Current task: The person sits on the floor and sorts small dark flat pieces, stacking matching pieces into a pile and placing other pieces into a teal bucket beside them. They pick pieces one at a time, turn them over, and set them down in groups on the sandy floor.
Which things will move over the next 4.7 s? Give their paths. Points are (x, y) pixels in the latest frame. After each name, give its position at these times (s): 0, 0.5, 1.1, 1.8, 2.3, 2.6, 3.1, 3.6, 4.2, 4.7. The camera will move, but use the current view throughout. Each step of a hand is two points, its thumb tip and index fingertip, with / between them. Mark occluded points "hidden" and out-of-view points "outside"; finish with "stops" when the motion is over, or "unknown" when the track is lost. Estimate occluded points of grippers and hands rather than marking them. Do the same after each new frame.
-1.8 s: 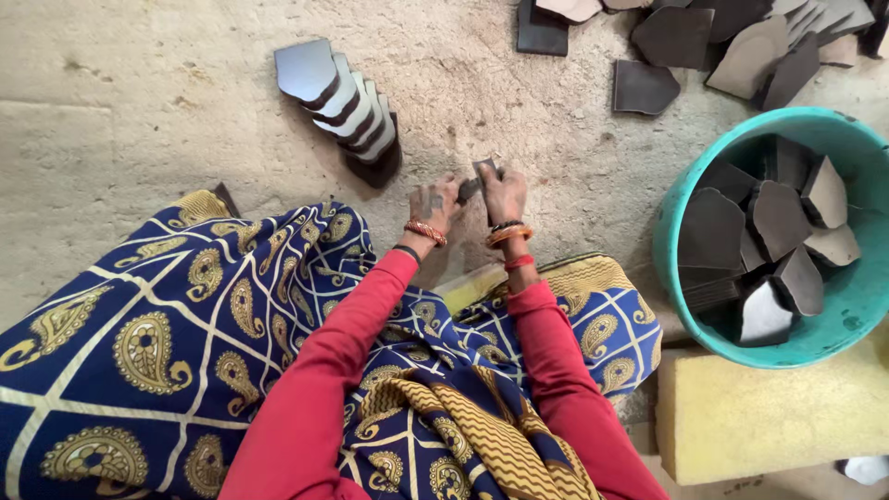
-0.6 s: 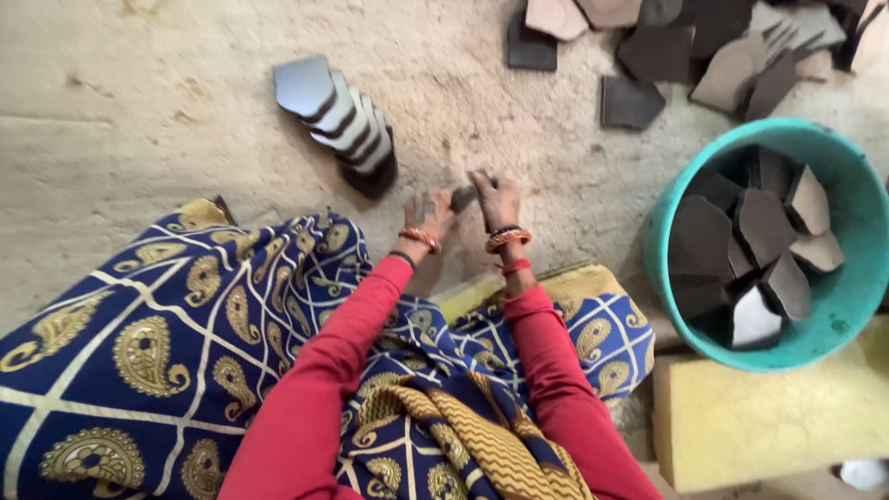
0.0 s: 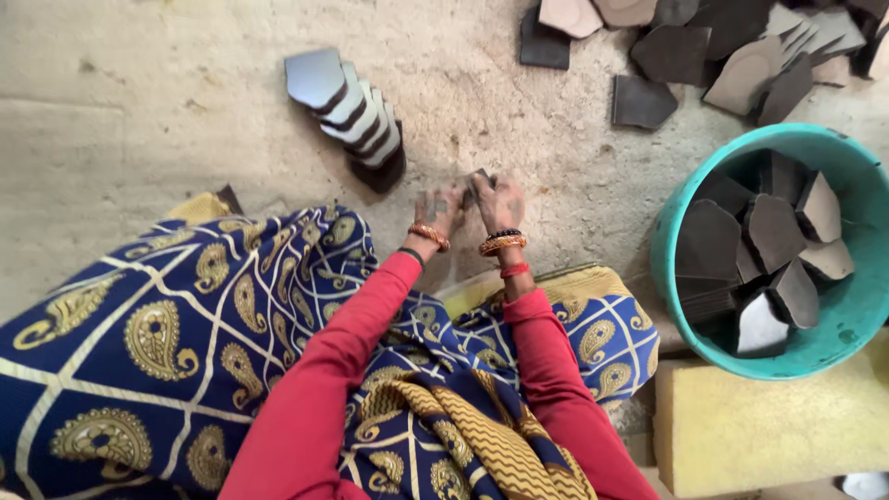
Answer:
dark rectangular scraper: (483, 185) (500, 183) (495, 178) (500, 186) (505, 189) (509, 182) (500, 178) (492, 184) stops
right hand: (474, 169)/(489, 180) (489, 160)/(502, 177) (485, 167)/(501, 176) (496, 178)/(512, 178) (493, 186)/(500, 180) (501, 175)/(512, 184) (486, 169)/(503, 170) (483, 178)/(501, 181) (478, 175)/(492, 181) (488, 172)/(498, 185)

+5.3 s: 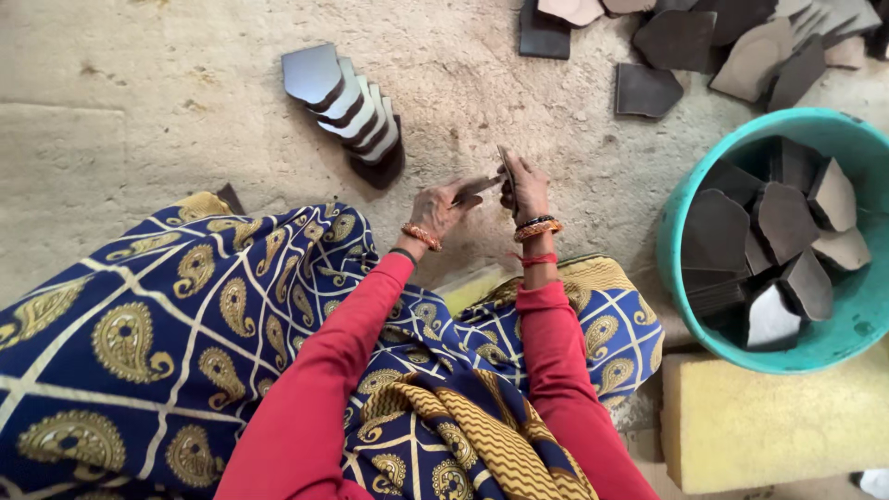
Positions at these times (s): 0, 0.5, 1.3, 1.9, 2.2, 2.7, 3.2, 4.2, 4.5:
small bunch of dark flat tiles: (472, 189) (484, 183) (483, 187) (502, 195) (484, 184) (489, 200) (485, 195) (459, 204) (472, 192)
dark rectangular scraper: (507, 174) (501, 167) (501, 168) (508, 172) (503, 163) (501, 170) (503, 163) (480, 174) (495, 163)
left hand: (477, 200)/(479, 179) (480, 191)/(491, 181) (486, 197)/(492, 184) (491, 206)/(501, 187) (485, 194)/(494, 182) (481, 201)/(495, 185) (473, 201)/(495, 179) (466, 210)/(472, 190) (477, 195)/(483, 177)
right hand: (509, 144)/(501, 165) (495, 145)/(502, 163) (495, 164)/(506, 169) (493, 168)/(488, 183) (499, 161)/(509, 162) (484, 164)/(491, 185) (484, 160)/(484, 186) (460, 166)/(473, 190) (480, 157)/(487, 179)

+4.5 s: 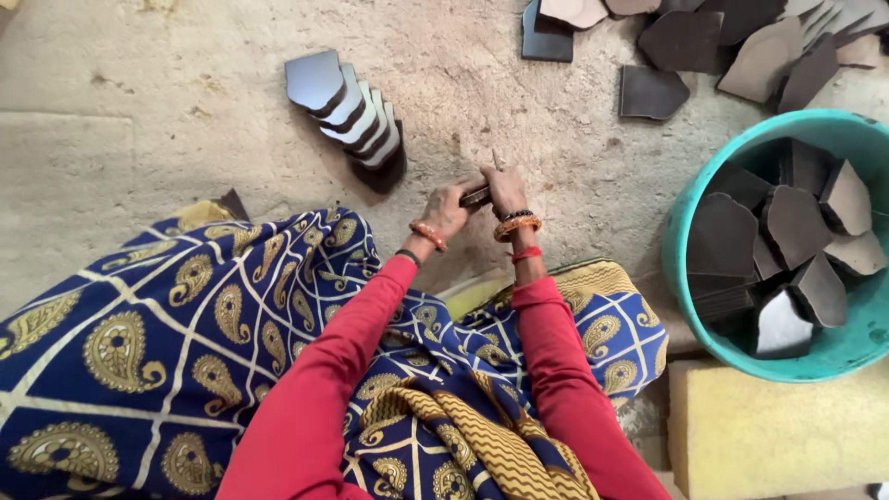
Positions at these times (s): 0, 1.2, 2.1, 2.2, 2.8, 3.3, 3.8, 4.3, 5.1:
dark rectangular scraper: (497, 167) (492, 169) (499, 176) (498, 178) (509, 178) (493, 170) (479, 176) (499, 185) (494, 175)
left hand: (479, 199)/(485, 181) (483, 195)/(489, 178) (484, 191)/(491, 179) (486, 187)/(490, 176) (473, 185)/(494, 174) (491, 192)/(493, 180) (489, 174)/(485, 177) (483, 184)/(493, 173) (484, 187)/(490, 168)
right hand: (481, 160)/(489, 182) (486, 164)/(499, 155) (491, 171)/(502, 163) (492, 174)/(504, 165) (502, 173)/(512, 170) (486, 169)/(497, 165) (474, 179)/(485, 172) (499, 185)/(511, 182) (487, 175)/(503, 169)

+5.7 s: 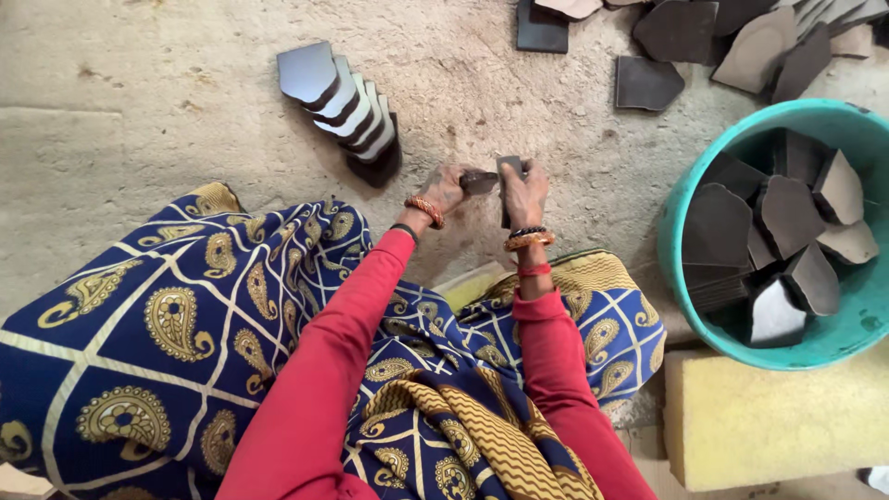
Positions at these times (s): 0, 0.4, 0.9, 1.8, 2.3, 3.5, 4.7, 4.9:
dark rectangular scraper: (508, 175) (495, 171) (499, 166) (498, 179) (496, 177) (493, 174) stops
right hand: (504, 160)/(513, 162) (488, 159)/(498, 169) (490, 156)/(503, 161) (491, 169)/(504, 176) (487, 171)/(503, 168) (485, 164)/(499, 163) (498, 150)/(485, 164) (493, 148)/(481, 172)

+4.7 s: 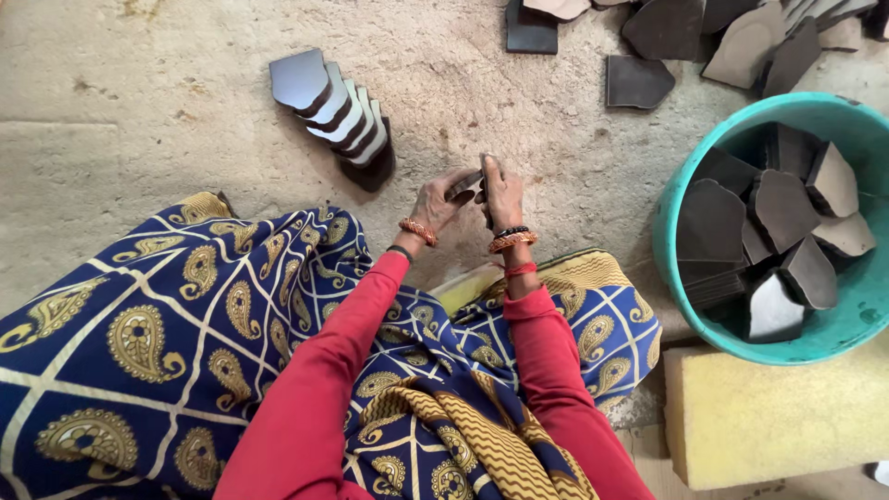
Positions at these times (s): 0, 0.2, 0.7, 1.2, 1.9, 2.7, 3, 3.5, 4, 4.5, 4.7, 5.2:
dark rectangular scraper: (485, 181) (483, 177) (487, 182) (468, 190) (496, 182) (481, 178) (473, 189) (485, 175) (489, 182) (489, 175) (484, 180) (482, 178)
left hand: (474, 190)/(478, 167) (467, 181)/(480, 165) (463, 198)/(476, 171) (461, 196)/(470, 175) (458, 206)/(466, 178) (449, 203)/(455, 181) (457, 201)/(465, 179) (450, 202)/(456, 180) (449, 201)/(453, 185) (452, 206)/(456, 184) (455, 203)/(458, 181) (452, 192)/(456, 174)
right hand: (491, 152)/(478, 166) (486, 151)/(476, 175) (488, 148)/(485, 180) (465, 156)/(466, 192) (483, 132)/(491, 167) (472, 149)/(486, 177) (461, 163)/(475, 189) (479, 137)/(487, 154) (481, 145)/(487, 172) (482, 165)/(494, 170) (477, 176)/(495, 181) (478, 182)/(492, 182)

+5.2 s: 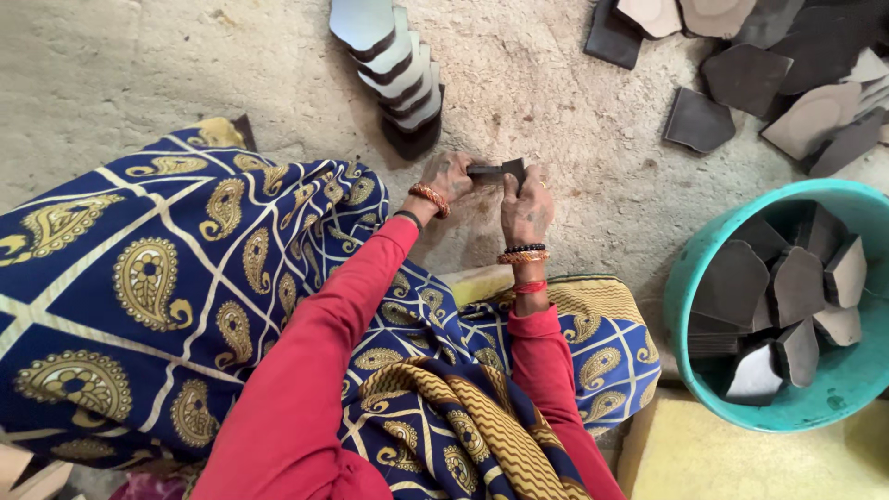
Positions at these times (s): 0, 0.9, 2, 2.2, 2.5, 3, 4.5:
dark rectangular scraper: (514, 174) (499, 170) (497, 153) (497, 161) (513, 172) (528, 161) (486, 155)
right hand: (509, 176)/(523, 181) (495, 166)/(508, 173) (489, 152)/(503, 159) (492, 159)/(507, 159) (503, 168)/(517, 175) (521, 154)/(537, 168) (485, 160)/(498, 137)

